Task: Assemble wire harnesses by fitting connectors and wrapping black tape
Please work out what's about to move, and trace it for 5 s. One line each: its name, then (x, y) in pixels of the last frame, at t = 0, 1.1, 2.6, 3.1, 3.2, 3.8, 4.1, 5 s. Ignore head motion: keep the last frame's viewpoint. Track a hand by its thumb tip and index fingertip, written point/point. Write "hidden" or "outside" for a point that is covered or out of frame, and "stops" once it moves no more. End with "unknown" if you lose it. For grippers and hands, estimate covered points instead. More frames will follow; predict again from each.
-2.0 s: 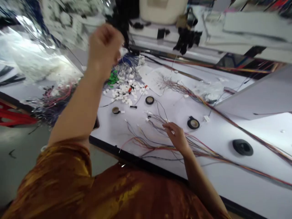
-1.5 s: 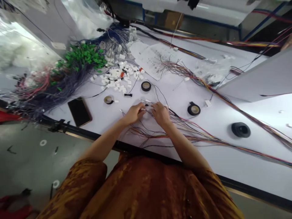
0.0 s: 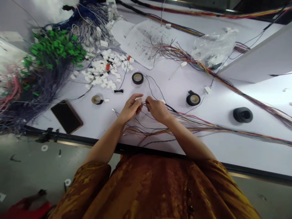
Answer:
multicolored wire harness: (176, 120) (175, 121) (188, 126) (181, 127) (181, 126) (189, 128) (192, 126) (194, 128)
black tape roll: (193, 99) (193, 99) (193, 101) (174, 110) (170, 110) (162, 110) (169, 104) (167, 111)
left hand: (144, 98)/(144, 97) (139, 96)/(135, 102) (155, 107)/(152, 108) (157, 108)/(155, 109) (156, 108)/(155, 109) (160, 106)/(158, 107) (161, 108)/(158, 108) (170, 111)/(167, 110)
right hand: (147, 102)/(146, 103) (143, 106)/(143, 106) (198, 98)/(200, 96) (174, 102)/(168, 101) (170, 100)/(165, 101) (163, 114)/(162, 110) (168, 104)/(167, 97) (170, 111)/(170, 105)

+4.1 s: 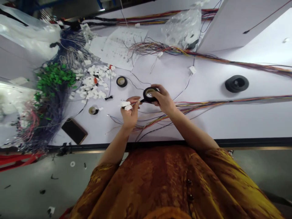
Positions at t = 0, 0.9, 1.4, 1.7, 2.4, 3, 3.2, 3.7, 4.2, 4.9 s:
multicolored wire harness: (174, 109) (178, 110) (180, 108) (183, 111) (187, 108) (189, 108) (188, 108) (189, 109) (191, 110) (191, 111)
black tape roll: (151, 95) (150, 102) (150, 99) (161, 96) (153, 102) (159, 105) (155, 102) (165, 95) (173, 98) (166, 95)
left hand: (140, 101)/(139, 102) (148, 101)/(148, 101) (148, 112)/(148, 111) (152, 102)/(150, 99) (159, 111)/(160, 109) (155, 99)/(154, 100) (159, 109)/(162, 107) (154, 102)/(153, 102) (161, 94)/(157, 96) (165, 103)/(166, 104)
right hand: (150, 95)/(148, 90) (152, 101)/(151, 96) (152, 96)/(153, 92) (164, 95)/(162, 90) (153, 98)/(154, 97) (165, 107)/(159, 106) (161, 97)/(159, 101) (166, 94)/(164, 89) (173, 99)/(170, 90) (160, 98)/(159, 96)

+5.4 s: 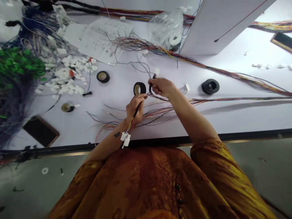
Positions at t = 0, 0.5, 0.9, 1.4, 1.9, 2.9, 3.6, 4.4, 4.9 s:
multicolored wire harness: (173, 105) (174, 105) (173, 105) (172, 106) (172, 107) (167, 102) (166, 105) (159, 107) (163, 111)
black tape roll: (140, 89) (151, 86) (160, 91) (162, 95) (158, 98) (173, 89) stops
left hand: (143, 102)/(146, 101) (142, 95)/(141, 97) (148, 88)/(145, 89) (153, 90)/(148, 89) (154, 97)/(152, 96) (143, 91)/(142, 94) (142, 94)/(141, 96) unknown
right hand: (144, 81)/(148, 84) (151, 82)/(151, 79) (161, 89)/(161, 84) (162, 93)/(159, 90) (151, 102)/(153, 97) (146, 97)/(147, 98) (144, 97)/(142, 97) (147, 103)/(146, 102) (158, 114)/(156, 109)

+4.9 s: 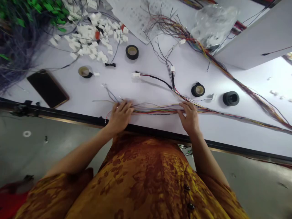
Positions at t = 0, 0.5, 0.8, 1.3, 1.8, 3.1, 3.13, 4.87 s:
multicolored wire harness: (187, 108) (186, 107) (180, 106) (176, 103) (173, 102) (165, 107) (165, 107) (175, 105)
left hand: (129, 113)/(135, 109) (100, 92)/(101, 88) (106, 98)/(102, 83) (108, 89)/(111, 86) (89, 70)/(95, 75) (63, 51)/(68, 55) (60, 49)/(66, 52) (141, 84)/(146, 88)
right hand: (178, 110)/(177, 104) (182, 112)/(180, 107) (180, 108)/(178, 103) (153, 99)/(151, 97) (148, 93)/(146, 95) (87, 72)/(97, 81) (84, 69)/(97, 79) (154, 78)/(156, 69)

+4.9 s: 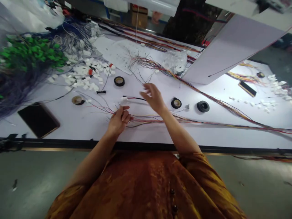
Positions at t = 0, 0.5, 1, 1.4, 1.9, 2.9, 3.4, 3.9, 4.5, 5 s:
multicolored wire harness: (157, 118) (162, 119) (162, 115) (162, 114) (153, 113) (145, 102) (141, 101) (133, 100) (137, 102) (148, 104)
left hand: (127, 105)/(132, 108) (137, 104)/(139, 103) unknown
right hand: (137, 100)/(138, 93) (155, 103)/(153, 101) (154, 106)/(154, 106) (159, 102)/(158, 101) (144, 99)/(143, 95) (102, 94)/(104, 97) (96, 74)/(97, 77) (92, 79)/(91, 81) (97, 77)/(103, 82) (94, 87)/(101, 92)

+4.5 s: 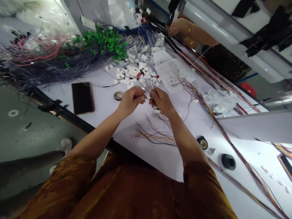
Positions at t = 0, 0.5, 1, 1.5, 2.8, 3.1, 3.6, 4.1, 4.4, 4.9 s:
multicolored wire harness: (176, 134) (182, 137) (180, 137) (181, 132) (179, 130) stops
small white connector: hidden hidden (130, 86) (133, 84) (131, 96) (133, 96) stops
left hand: (146, 97)/(145, 94) (137, 123)/(141, 121) (131, 94)/(132, 93) (136, 86)/(134, 84) (133, 93)/(135, 93) (133, 94)/(135, 94) (134, 92)/(134, 97) (135, 94)/(134, 99) stops
right hand: (150, 90)/(152, 97) (140, 95)/(143, 101) (142, 95)/(142, 99) (144, 95)/(143, 97) (140, 98)/(137, 102) (139, 98)/(137, 102) (138, 97)/(139, 100) (137, 99)/(138, 101) (137, 100)/(141, 104) (139, 99)/(140, 101)

